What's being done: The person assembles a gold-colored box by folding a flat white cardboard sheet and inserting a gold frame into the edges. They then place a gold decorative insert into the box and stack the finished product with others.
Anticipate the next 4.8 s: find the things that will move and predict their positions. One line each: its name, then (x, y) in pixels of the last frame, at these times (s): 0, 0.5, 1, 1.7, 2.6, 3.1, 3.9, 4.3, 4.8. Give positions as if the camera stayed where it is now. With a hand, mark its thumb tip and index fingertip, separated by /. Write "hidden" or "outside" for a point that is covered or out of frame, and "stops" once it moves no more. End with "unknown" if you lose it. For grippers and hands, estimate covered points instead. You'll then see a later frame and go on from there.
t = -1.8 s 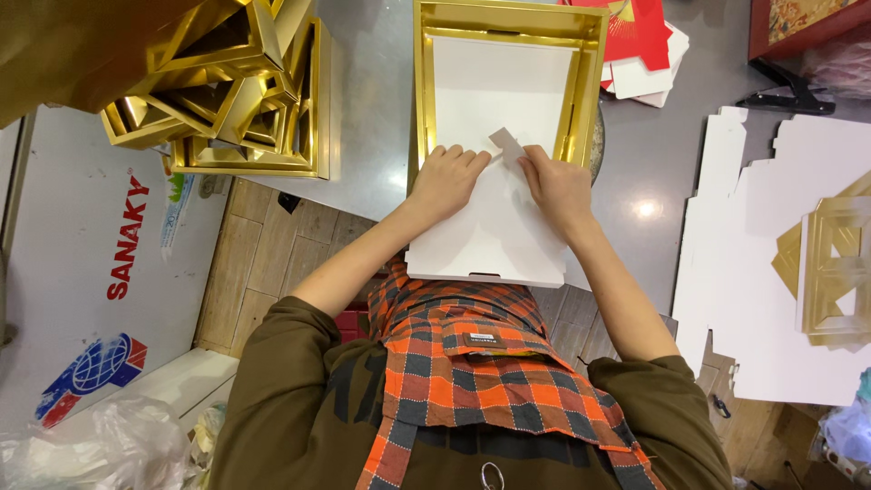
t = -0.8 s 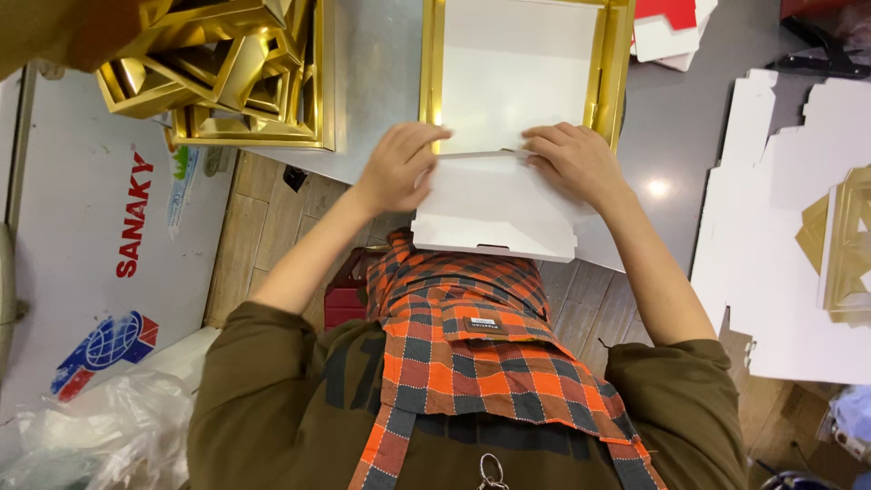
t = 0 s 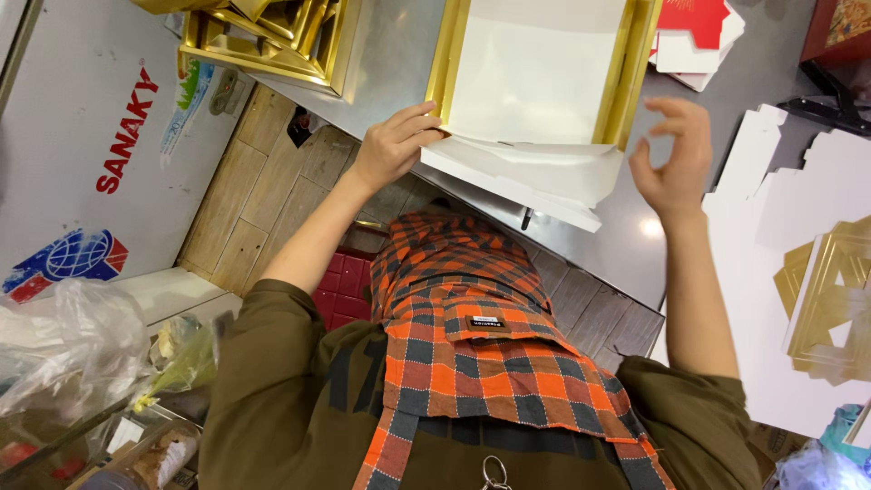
gold box with white base: (538, 71) (533, 77) (520, 69) (491, 109) (534, 126) (543, 127) (544, 130) (546, 134) (509, 126)
left hand: (423, 136)/(439, 132) (429, 128)/(430, 116) (533, 202)/(533, 164) (530, 179)/(551, 114) outside (505, 12)/(508, 7) (529, 4)/outside (500, 18)/outside (503, 1)/outside
right hand: (628, 143)/(641, 131) (584, 169)/(601, 161) (616, 118)/(656, 90) (551, 110)/(613, 41) (663, 72)/(661, 58) (660, 60)/(659, 49) (662, 72)/(656, 46) (653, 61)/(649, 46) (626, 73)/(630, 60)

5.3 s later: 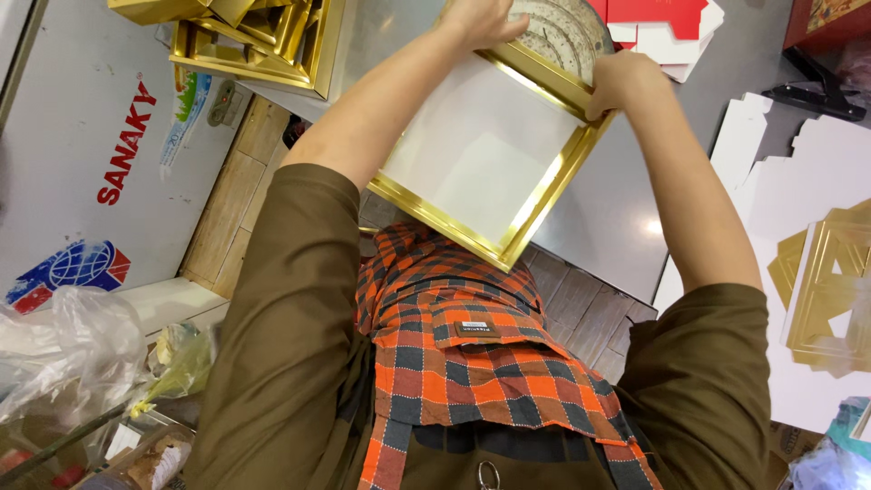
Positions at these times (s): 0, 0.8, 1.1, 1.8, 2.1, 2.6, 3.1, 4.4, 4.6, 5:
gold box with white base: (483, 150) (509, 154) (519, 168) (523, 161) (514, 154) (506, 159) (568, 131) (611, 135) stops
gold four-window insert sheet: (836, 293) (836, 293) (836, 293) (836, 293) (836, 293) (836, 293) (836, 293) (868, 275) (765, 222) (856, 384)
left hand: (476, 25)/(521, 14) (449, 43)/(464, 27) (561, 71)/(593, 31) (601, 75)/(595, 66) (532, 51)/(541, 41) (453, 45)/(491, 19) (513, 49)/outside (591, 300)/(610, 287) (643, 272)/(649, 213) (632, 254)/(640, 250)
right hand: (600, 115)/(602, 92) (626, 78)/(649, 45) (600, 136)/(616, 88) (601, 131)/(620, 88) (598, 133)/(615, 93) (593, 131)/(611, 89) (657, 116)/(668, 92) (751, 297)/(757, 299) (632, 297)/(642, 298) (835, 406)/outside

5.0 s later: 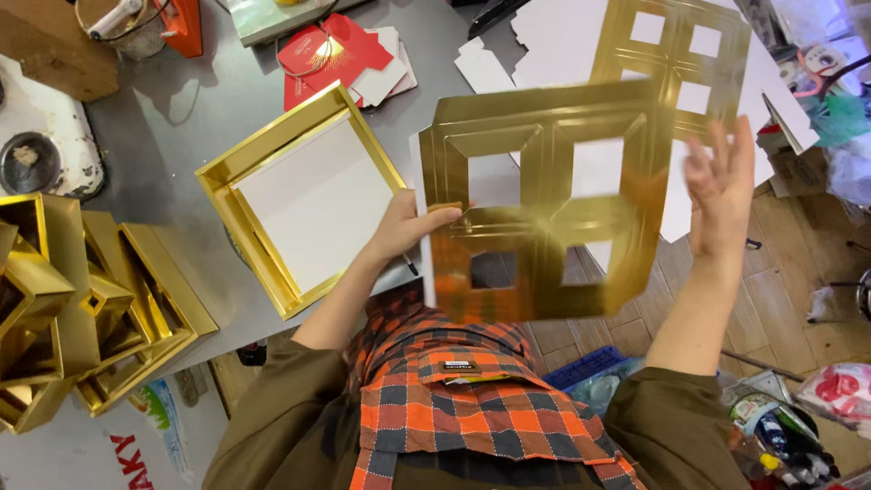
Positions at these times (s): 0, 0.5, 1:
gold four-window insert sheet: (544, 204) (355, 287) (325, 270)
left hand: (452, 216)/(461, 204) (486, 174)/(479, 91) (447, 170)/(430, 107)
right hand: (671, 173)/(723, 118) (503, 152)/(517, 117) (500, 133)/(507, 125)

